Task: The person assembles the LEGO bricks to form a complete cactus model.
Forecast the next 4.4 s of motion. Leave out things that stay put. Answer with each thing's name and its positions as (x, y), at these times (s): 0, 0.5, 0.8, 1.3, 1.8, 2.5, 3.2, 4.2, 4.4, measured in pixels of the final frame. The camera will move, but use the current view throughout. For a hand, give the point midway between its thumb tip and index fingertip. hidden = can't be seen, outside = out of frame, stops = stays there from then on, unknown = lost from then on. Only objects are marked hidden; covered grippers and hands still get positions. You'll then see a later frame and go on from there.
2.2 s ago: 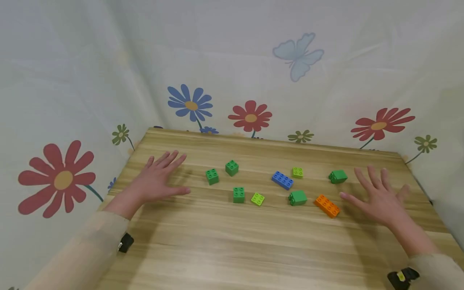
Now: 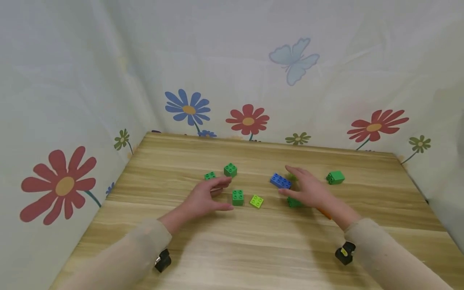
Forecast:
blue 2x4 brick: (281, 181) (281, 181) (281, 181) (281, 181) (281, 182) (275, 182) (260, 185) (245, 195) (244, 195)
right hand: (277, 177) (274, 181) (275, 181) (276, 181) (276, 181) (270, 181) (255, 185) (239, 194) (238, 195)

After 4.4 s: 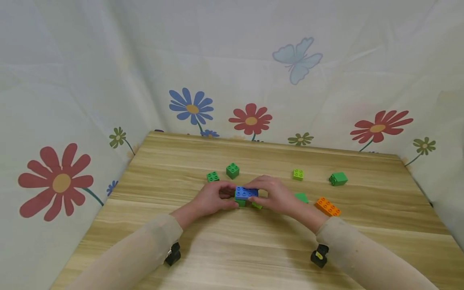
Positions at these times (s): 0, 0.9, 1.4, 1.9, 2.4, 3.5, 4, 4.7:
right hand: (240, 193) (240, 194) (240, 194) (239, 194) (243, 193) (261, 189) (258, 196) (252, 198)

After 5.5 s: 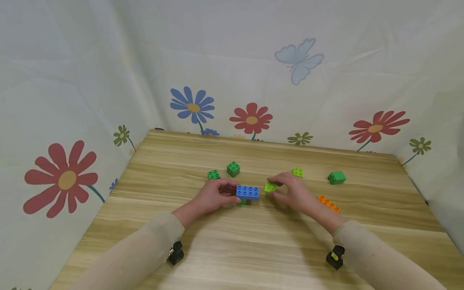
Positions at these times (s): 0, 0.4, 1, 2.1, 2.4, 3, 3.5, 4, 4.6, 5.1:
flat lime green 2x2 brick: (270, 187) (263, 183) (246, 188) (242, 189) stops
right hand: (264, 186) (257, 183) (241, 190) (237, 192) (238, 192) (238, 192) (238, 192) (237, 192) (237, 193) (245, 191)

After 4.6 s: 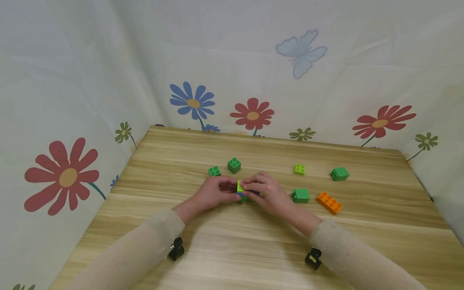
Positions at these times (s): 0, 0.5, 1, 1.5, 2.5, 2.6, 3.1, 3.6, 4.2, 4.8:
orange 2x4 brick: (329, 203) (329, 203) (329, 203) (329, 203) (329, 203) (329, 203) (329, 203) (330, 202) (330, 190) (294, 176)
right hand: (238, 190) (245, 188) (265, 183) (290, 182) (323, 198) (324, 199) (326, 203) (327, 204) (328, 192) (296, 178)

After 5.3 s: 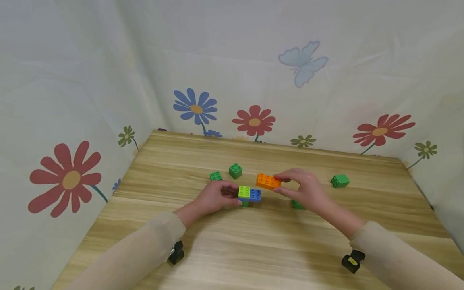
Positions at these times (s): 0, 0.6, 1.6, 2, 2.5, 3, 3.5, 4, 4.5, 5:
orange 2x4 brick: (268, 182) (249, 184) (240, 186) stops
right hand: (269, 184) (249, 185) (241, 187) (240, 191) (240, 190) (239, 190) (238, 190) (241, 190) stops

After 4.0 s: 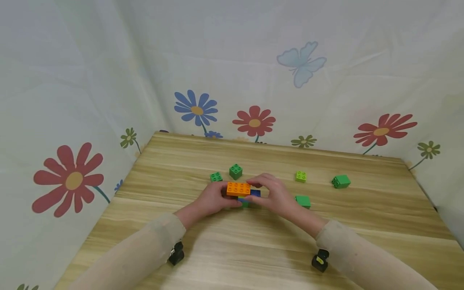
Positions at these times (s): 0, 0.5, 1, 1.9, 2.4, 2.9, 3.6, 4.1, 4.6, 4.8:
left hand: (237, 195) (237, 195) (229, 193) (209, 180) (212, 175) (212, 177) (212, 178) (214, 173) (219, 173) (220, 176)

